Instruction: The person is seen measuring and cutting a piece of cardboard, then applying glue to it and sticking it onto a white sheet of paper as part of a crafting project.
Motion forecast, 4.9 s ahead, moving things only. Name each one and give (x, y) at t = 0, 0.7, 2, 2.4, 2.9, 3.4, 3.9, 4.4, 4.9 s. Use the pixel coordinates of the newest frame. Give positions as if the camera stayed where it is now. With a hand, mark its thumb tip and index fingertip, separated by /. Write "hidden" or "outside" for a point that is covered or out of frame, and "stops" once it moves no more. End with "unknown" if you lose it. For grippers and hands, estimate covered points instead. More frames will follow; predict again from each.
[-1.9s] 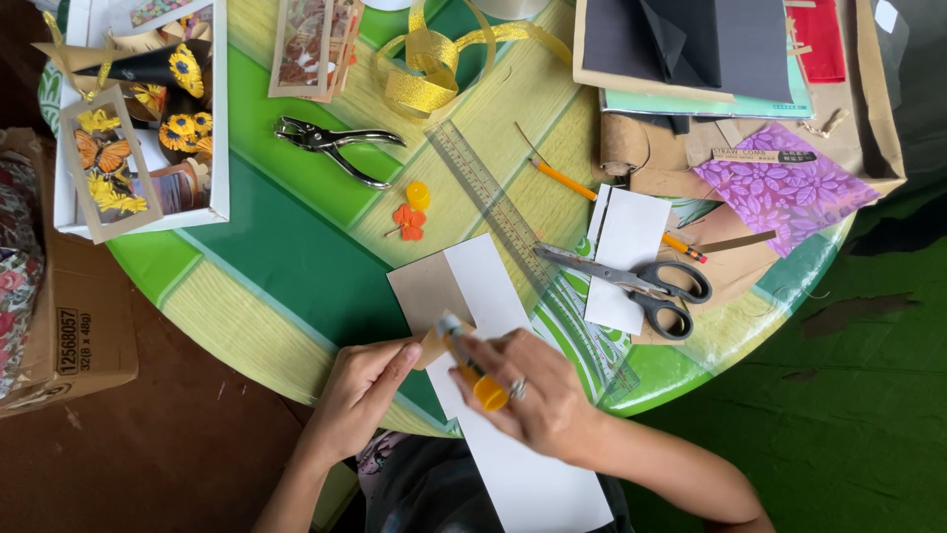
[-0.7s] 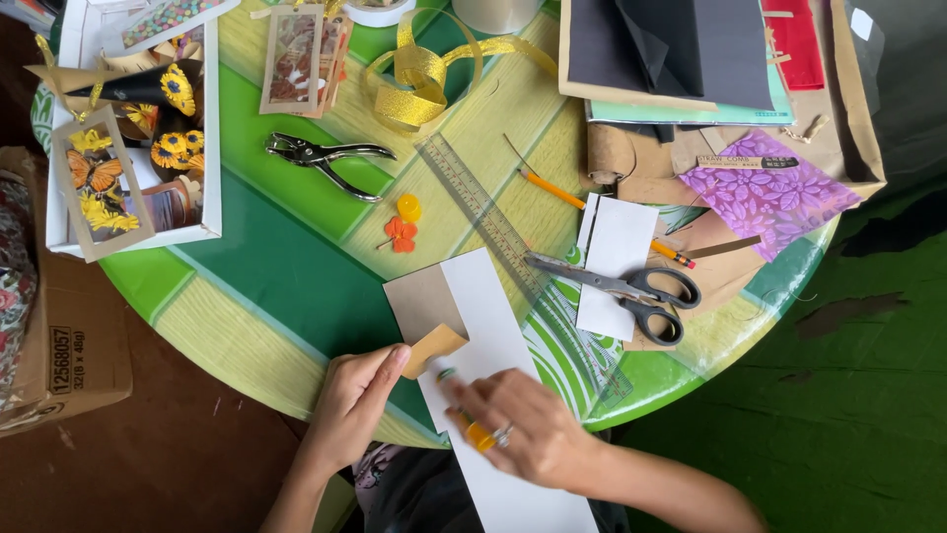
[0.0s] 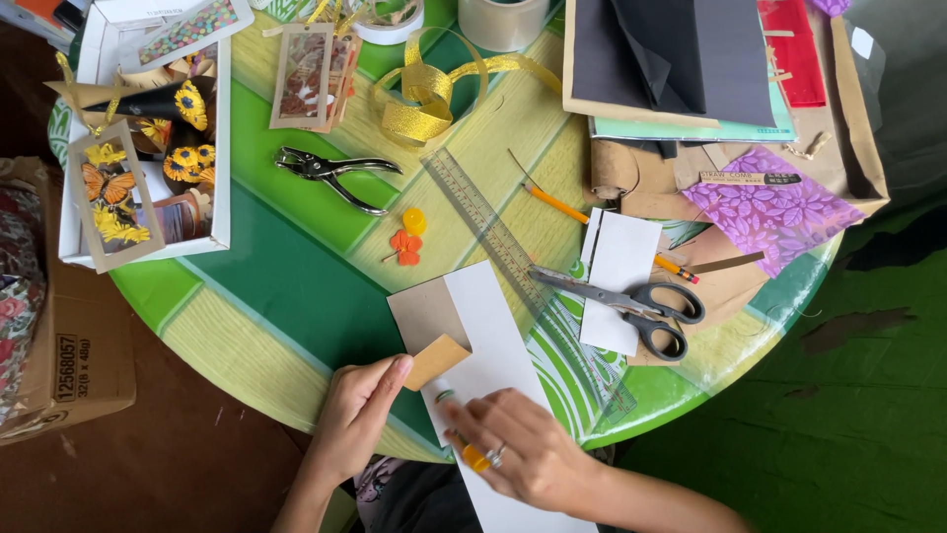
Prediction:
yellow glue stick: (463, 435) (599, 371) (667, 382) (670, 375) (619, 240) (495, 147) stops
brown cardboard rectangle: (429, 327) (439, 351) (454, 360) (463, 356) (467, 364) (447, 358) (464, 366) (444, 360) (561, 163)
long white paper sheet: (496, 370) (496, 370) (496, 370) (496, 370) (496, 370) (496, 370) (496, 370) (515, 437) (382, 301)
left hand: (403, 362)/(373, 404) (413, 395)/(453, 364) (477, 410)/(459, 321) (480, 363)/(447, 290) (504, 438)/(449, 292) (409, 350)/(396, 285) (497, 408)/(463, 312) (369, 370)/(342, 303) (253, 400)/(239, 370)
right hand: (449, 440)/(449, 411) (583, 380)/(600, 355) (653, 386)/(674, 363) (659, 385)/(680, 360) (608, 269)/(614, 206) (493, 157)/(499, 139) (567, 180)/(557, 147) (454, 355)/(424, 274) (670, 162)/(681, 128)

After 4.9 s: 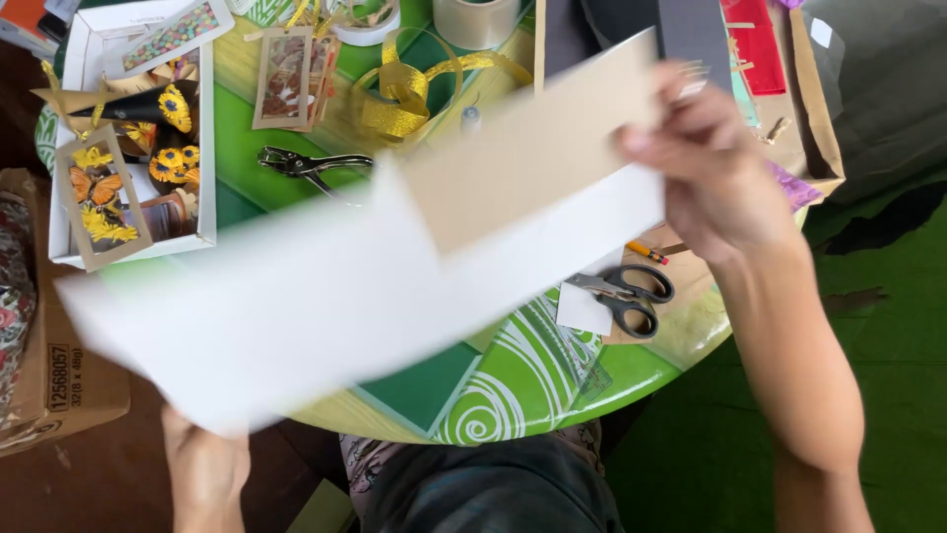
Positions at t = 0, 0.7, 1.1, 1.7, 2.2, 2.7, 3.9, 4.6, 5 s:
brown cardboard rectangle: (530, 148) (551, 351) (569, 334) (552, 295) (506, 277) (520, 288) (521, 296) (497, 296) (513, 289)
long white paper sheet: (363, 281) (523, 195) (578, 185) (537, 160) (451, 157) (482, 152) (482, 163) (424, 173) (453, 166)
black-handled scissors: (610, 290) (610, 290) (610, 290) (610, 290) (615, 290) (674, 306) (731, 374) (719, 431) (700, 360)
left hand: (245, 386)/(231, 357) (498, 362)/(481, 318) (504, 423)/(500, 379) (535, 382)/(514, 327) (526, 375)/(496, 323) (525, 387)/(532, 376) (534, 391)/(534, 378) (529, 395)/(524, 375) (534, 387)/(531, 365)
right hand: (626, 141)/(633, 108) (618, 322)/(589, 293) (634, 250)/(631, 246) (685, 233)/(609, 205) (637, 316)/(639, 278) (680, 366)/(667, 343) (589, 387)/(593, 376) (612, 366)/(628, 365) (602, 371)/(597, 321)

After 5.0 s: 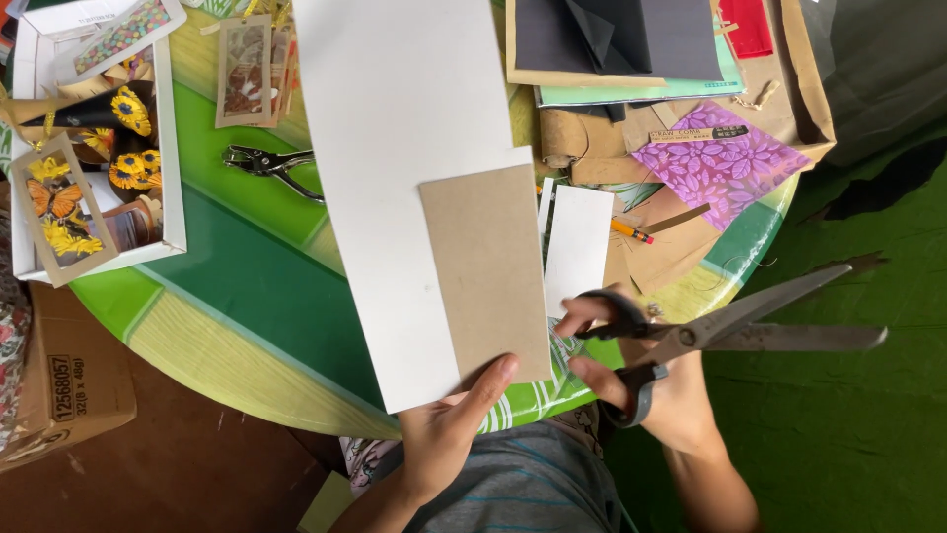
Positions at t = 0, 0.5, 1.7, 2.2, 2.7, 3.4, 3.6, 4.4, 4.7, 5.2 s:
brown cardboard rectangle: (487, 277) (485, 282) (481, 274) (460, 252) (484, 259) (498, 263) stops
long white paper sheet: (414, 152) (409, 156) (396, 155) (370, 145) (383, 146) (403, 152) (402, 154) (406, 151) (402, 151) (399, 154)
black-handled scissors: (672, 342) (661, 303) (656, 336) (631, 382) (568, 432) (563, 422) stops
left hand: (509, 377)/(505, 354) (507, 376)/(487, 328) (505, 383)/(496, 353) (496, 352)/(483, 330) (528, 375)/(514, 413) (533, 373)/(524, 391) (536, 371)/(522, 393) (536, 374)/(531, 396) (538, 383)/(525, 394) (541, 373)/(529, 408)
right hand: (571, 359)/(567, 306) (554, 341)/(558, 331) (534, 358)/(541, 357) (570, 416)/(574, 357) (568, 510)/(517, 453) (555, 492)/(517, 431) stops

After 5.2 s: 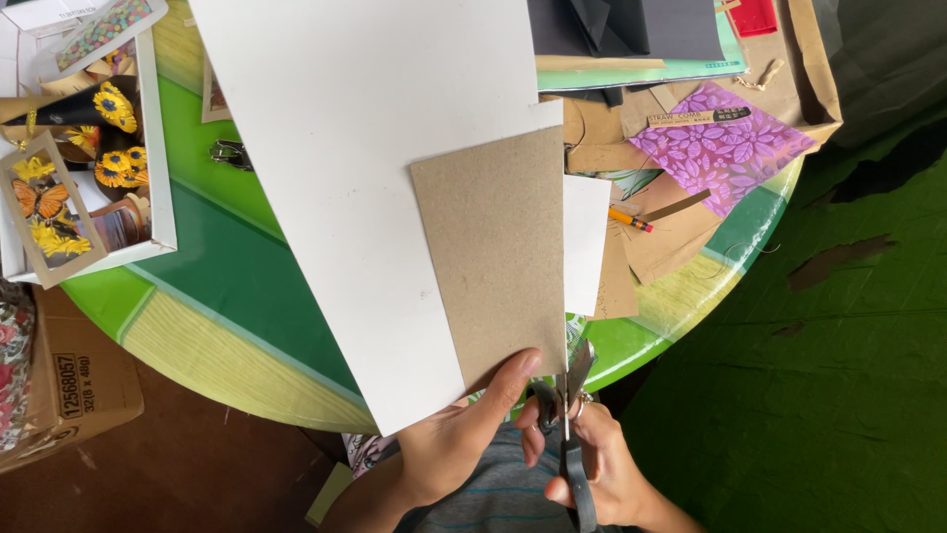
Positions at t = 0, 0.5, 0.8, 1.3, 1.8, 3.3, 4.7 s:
long white paper sheet: (386, 145) (382, 148) (380, 152) (370, 148) (382, 152) (369, 157) (370, 152)
left hand: (538, 370)/(526, 406) (538, 368)/(530, 403) (532, 366)/(512, 378) (537, 367)/(532, 405) (542, 363)/(536, 408) (540, 369)/(532, 413) (536, 380)/(526, 418)
right hand: (555, 489)/(522, 427) (555, 489)/(524, 429) (548, 479)/(532, 442) (556, 490)/(522, 429) (556, 487)/(526, 428) (551, 478)/(538, 445) (567, 485)/(527, 436)

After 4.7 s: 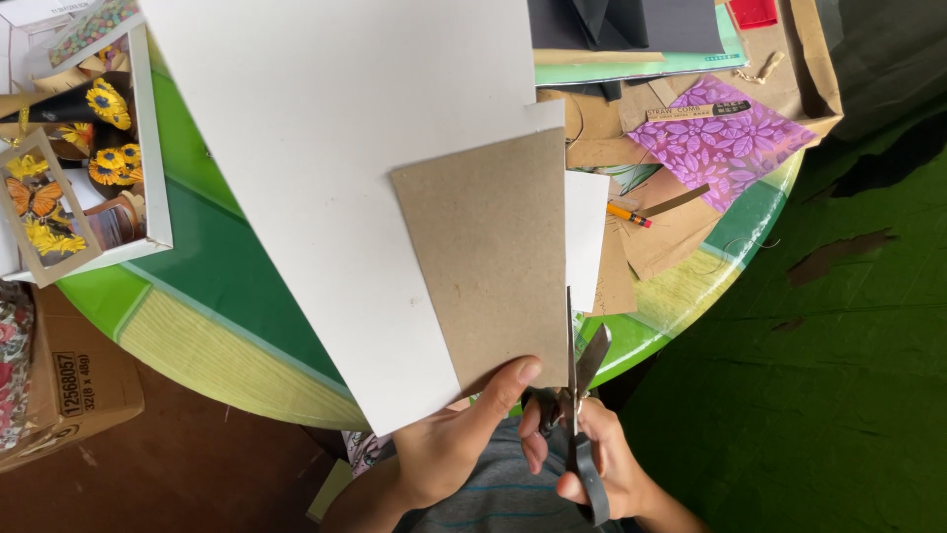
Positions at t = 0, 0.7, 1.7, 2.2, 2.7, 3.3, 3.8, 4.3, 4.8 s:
brown cardboard rectangle: (490, 259) (511, 265) (518, 272) (528, 284) (541, 294) (553, 302) (550, 298) (557, 328) (556, 328)
long white paper sheet: (367, 148) (395, 153) (415, 157) (439, 164) (459, 171) (476, 178) (482, 161) (490, 191) (487, 190)
black-handled scissors: (574, 407) (574, 410) (575, 403) (581, 395) (588, 389) (597, 380) (608, 376) (610, 371) (608, 359)
left hand: (535, 377)/(525, 415) (554, 367)/(534, 441) (546, 371)/(540, 414) (560, 381)/(555, 426) (562, 392)/(557, 429) (562, 394)/(548, 376) (519, 380)/(501, 372) (512, 386)/(516, 387) (525, 396)/(489, 385)
right hand: (566, 483)/(527, 434) (561, 484)/(547, 451) (559, 475)/(534, 434) (561, 466)/(554, 446) (563, 460)/(552, 431) (558, 444)/(551, 424) (573, 440)/(561, 430) (563, 429)/(564, 422) (552, 416)/(563, 428)

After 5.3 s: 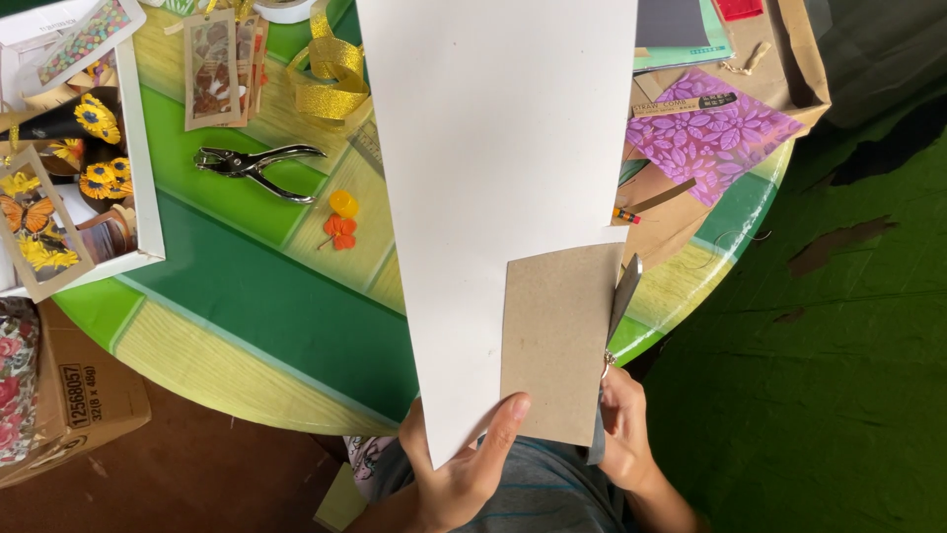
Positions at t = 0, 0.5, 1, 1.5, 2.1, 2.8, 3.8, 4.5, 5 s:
brown cardboard rectangle: (558, 345) (554, 344) (558, 342) (562, 352) (557, 347) (482, 297) (543, 295) (555, 179) (567, 195)
long white paper sheet: (502, 200) (496, 201) (502, 197) (517, 204) (508, 198) (409, 170) (541, 148) (584, 9) (587, 30)
black-handled scissors: (607, 360) (606, 353) (606, 355) (612, 337) (612, 330) (640, 229) (660, 214) stops
left hand: (518, 402)/(513, 400) (527, 408)/(480, 389) (523, 411)/(449, 382) (525, 420)/(452, 390) (522, 415)/(451, 383) (472, 387)/(405, 354) (508, 350)/(500, 339) (544, 298)/(539, 300) (541, 299)/(529, 312)
right hand: (574, 412)/(557, 386) (567, 403)/(551, 381) (570, 412)/(555, 390) (581, 399)/(562, 369) (565, 383)/(559, 358) (657, 270)/(666, 256) (573, 217)/(575, 231) (614, 84)/(605, 89) (629, 102)/(620, 102)

